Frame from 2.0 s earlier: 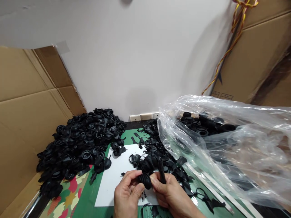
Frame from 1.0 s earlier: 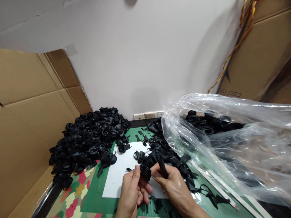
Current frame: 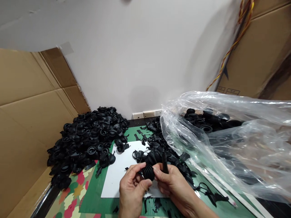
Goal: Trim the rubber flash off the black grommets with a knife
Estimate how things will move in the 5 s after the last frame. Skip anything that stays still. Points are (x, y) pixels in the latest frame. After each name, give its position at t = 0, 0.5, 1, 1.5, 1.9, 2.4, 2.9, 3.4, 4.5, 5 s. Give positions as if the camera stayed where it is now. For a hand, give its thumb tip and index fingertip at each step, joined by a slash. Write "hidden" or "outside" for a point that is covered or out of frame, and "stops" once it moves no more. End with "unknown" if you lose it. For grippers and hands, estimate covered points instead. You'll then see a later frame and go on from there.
black-handled trimming tool: (165, 163) (163, 165) (164, 167) (165, 166) (165, 165) (165, 167) (166, 167) (167, 166) hidden (220, 143)
black ribbed rubber grommet: (148, 172) (145, 173) (147, 174) (148, 174) (154, 177) (153, 176) (155, 177) (155, 173) hidden hidden
left hand: (152, 179)/(146, 165) (151, 175)/(145, 169) (152, 178)/(147, 165) (153, 178)/(146, 166) (149, 168)/(151, 185) (149, 163)/(153, 182) (149, 161)/(154, 182) (143, 165)/(144, 182) (142, 147)/(143, 154) (149, 149)/(151, 156)
right hand: (152, 166)/(156, 175) (150, 170)/(152, 177) (150, 172)/(154, 177) (152, 172)/(156, 176) (155, 168)/(162, 177) (155, 167)/(162, 176) (155, 171)/(163, 180) (157, 170)/(163, 178) unknown

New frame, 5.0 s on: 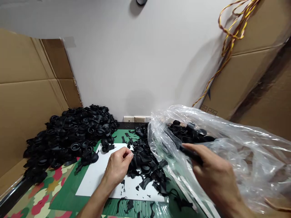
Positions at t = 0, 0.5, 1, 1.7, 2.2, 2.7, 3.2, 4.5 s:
black-handled trimming tool: (192, 154) (150, 167) (140, 157) (134, 166) (134, 162) (130, 164) (125, 162) (136, 169)
black ribbed rubber grommet: hidden (131, 166) (128, 161) (122, 164) (123, 166) (123, 166) (115, 164) (121, 165)
left hand: (131, 153)/(132, 159) (113, 161)/(116, 164) (127, 169)/(128, 160) (122, 170)/(125, 158) (129, 169)/(125, 162) (128, 167)/(126, 158) (118, 164)/(114, 161) (115, 162)/(117, 163)
right hand: (192, 153)/(181, 145) (156, 170)/(145, 165) (135, 158)/(132, 154) (134, 166)/(129, 163) (128, 163)/(133, 168) (130, 164)/(129, 167) (124, 162)/(122, 167) (128, 163)/(125, 167)

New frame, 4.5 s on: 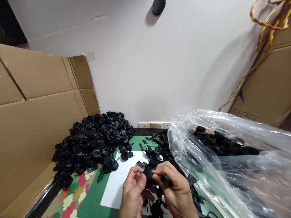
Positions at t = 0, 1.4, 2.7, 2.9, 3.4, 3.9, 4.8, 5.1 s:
black-handled trimming tool: (165, 180) (172, 177) (177, 155) (179, 174) (173, 186) (159, 198) (182, 179) (175, 186)
black ribbed rubber grommet: (148, 174) (142, 173) (146, 186) (144, 181) (143, 180) (147, 181) (132, 168) (133, 180)
left hand: (141, 170)/(142, 171) (139, 166)/(141, 167) (149, 183)/(147, 180) (143, 176)/(142, 173) (143, 174)/(143, 171) (147, 176)/(147, 173) (136, 172)/(134, 165) (130, 169)/(138, 172)
right hand: (155, 173)/(153, 177) (157, 173)/(154, 167) (170, 153)/(175, 161) (171, 169)/(170, 174) (164, 179)/(161, 182) (156, 188)/(153, 197) (181, 177)/(173, 169) (167, 179)/(164, 182)

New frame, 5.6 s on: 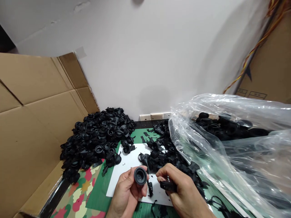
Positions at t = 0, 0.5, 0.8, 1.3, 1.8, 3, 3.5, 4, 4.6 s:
black-handled trimming tool: (168, 185) (168, 184) (169, 184) (165, 181) (171, 182) (174, 178) (201, 176) (188, 179) (190, 181)
black ribbed rubber grommet: (140, 176) (141, 177) (142, 177) (147, 178) (149, 179) (152, 182) (151, 186) (156, 190) (158, 191)
left hand: (135, 166)/(145, 168) (136, 167)/(146, 170) (138, 168)/(146, 169) (153, 185)/(149, 170) (154, 186)/(150, 172) (151, 182)/(150, 175) (150, 184)/(153, 182) (155, 189)/(158, 186) (159, 191)/(160, 188)
right hand: (165, 179)/(161, 186) (164, 178)/(160, 184) (164, 178)/(161, 186) (151, 177)/(155, 185) (152, 179)/(156, 189) (156, 178)/(160, 188) (186, 172)/(175, 171) (170, 179)/(168, 178) (167, 180)/(169, 180)

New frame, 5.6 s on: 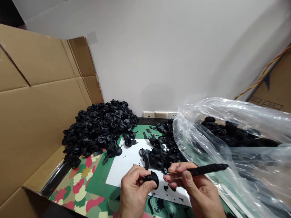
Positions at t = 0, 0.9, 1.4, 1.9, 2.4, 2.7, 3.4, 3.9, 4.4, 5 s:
black-handled trimming tool: (200, 171) (193, 179) (190, 181) (190, 182) (198, 173) (200, 180) (193, 179) (190, 182) (202, 174) (166, 176)
black ribbed rubber grommet: (152, 180) (152, 180) (155, 182) (155, 182) (155, 183) (155, 182) (156, 184) (157, 185) (155, 183) (153, 182)
left hand: (153, 181)/(153, 178) (153, 182)/(154, 180) (155, 185)/(157, 180) (156, 184)/(158, 181) (156, 186)/(155, 180) (156, 185)/(155, 181) (157, 185)/(159, 185) (159, 185)/(160, 186) (155, 185)/(156, 184) (154, 183)/(156, 186)
right hand: (183, 168)/(178, 171) (174, 177)/(167, 173) (168, 180)/(165, 177) (168, 182)/(164, 183) (181, 172)/(176, 172) (178, 177)/(174, 175) (171, 180)/(166, 177) (169, 180)/(165, 181) (179, 171)/(175, 169) (161, 177)/(159, 186)

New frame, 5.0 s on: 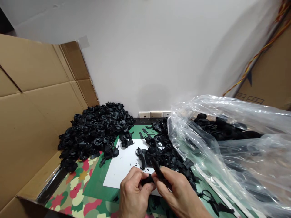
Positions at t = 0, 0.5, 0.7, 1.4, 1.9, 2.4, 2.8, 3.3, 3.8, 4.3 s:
black-handled trimming tool: (160, 174) (149, 176) (164, 163) (169, 170) (168, 170) (167, 170) (168, 168) (166, 168) (164, 169) (189, 169)
black ribbed rubber grommet: (149, 181) (148, 184) (149, 181) (144, 175) (152, 171) (150, 175) (150, 175) (149, 175) (148, 177) (149, 180)
left hand: (150, 182)/(152, 184) (143, 180)/(150, 181) (149, 182)/(149, 179) (144, 166)/(146, 174) (143, 165)/(147, 171) (155, 183)/(152, 167) (151, 177)/(149, 168) (150, 175)/(147, 168) (148, 175)/(148, 174) (149, 177)/(150, 177)
right hand: (156, 175)/(154, 185) (159, 179)/(153, 183) (163, 170)/(161, 175) (162, 172)/(157, 173) (156, 171)/(158, 179) (155, 173)/(157, 181) (156, 169)/(159, 181) (155, 170)/(157, 180) (154, 171)/(157, 182) (180, 166)/(169, 166)

